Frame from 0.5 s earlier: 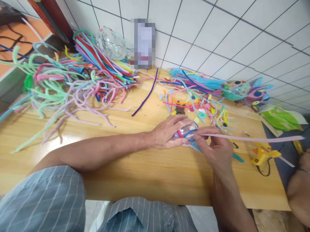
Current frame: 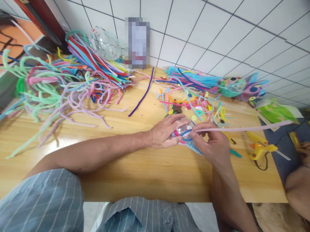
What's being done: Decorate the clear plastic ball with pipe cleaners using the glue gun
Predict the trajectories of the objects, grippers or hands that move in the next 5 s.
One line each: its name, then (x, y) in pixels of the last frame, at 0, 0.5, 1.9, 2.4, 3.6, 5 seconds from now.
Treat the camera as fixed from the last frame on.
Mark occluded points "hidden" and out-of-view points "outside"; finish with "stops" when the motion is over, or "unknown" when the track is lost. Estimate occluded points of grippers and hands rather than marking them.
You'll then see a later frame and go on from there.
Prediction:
long pale pink pipe cleaner: (241, 129) (240, 127) (232, 132) (229, 132) (233, 148) (225, 138)

